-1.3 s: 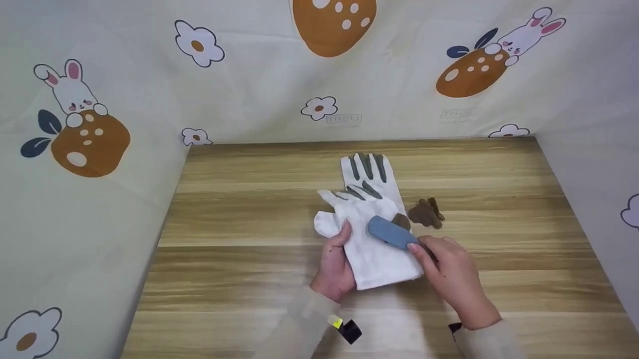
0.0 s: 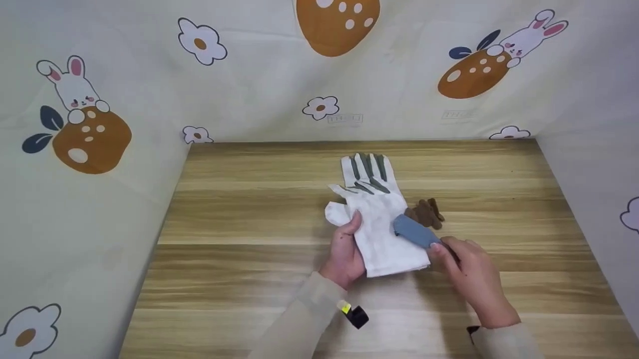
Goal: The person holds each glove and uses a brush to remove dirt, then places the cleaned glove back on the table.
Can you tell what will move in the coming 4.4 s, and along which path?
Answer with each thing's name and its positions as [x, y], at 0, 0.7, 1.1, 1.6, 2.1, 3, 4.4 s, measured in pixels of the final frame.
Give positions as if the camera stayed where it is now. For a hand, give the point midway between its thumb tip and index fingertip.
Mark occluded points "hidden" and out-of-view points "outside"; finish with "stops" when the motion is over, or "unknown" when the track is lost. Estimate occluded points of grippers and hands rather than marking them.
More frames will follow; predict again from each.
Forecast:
white glove with grey-green finger sides: [382, 228] [394, 220] [397, 220] [399, 221] [396, 223] [361, 221] [316, 211]
blue brush: [419, 233] [417, 231] [424, 227] [431, 226] [437, 221] [415, 217] [431, 250]
brown dirt clump: [411, 214] [422, 211] hidden hidden hidden hidden [424, 227]
left hand: [365, 210] [381, 200] [383, 201] [386, 204] [383, 206] [349, 209] [305, 208]
right hand: [432, 248] [431, 245] [437, 240] [442, 240] [448, 236] [424, 231] [446, 259]

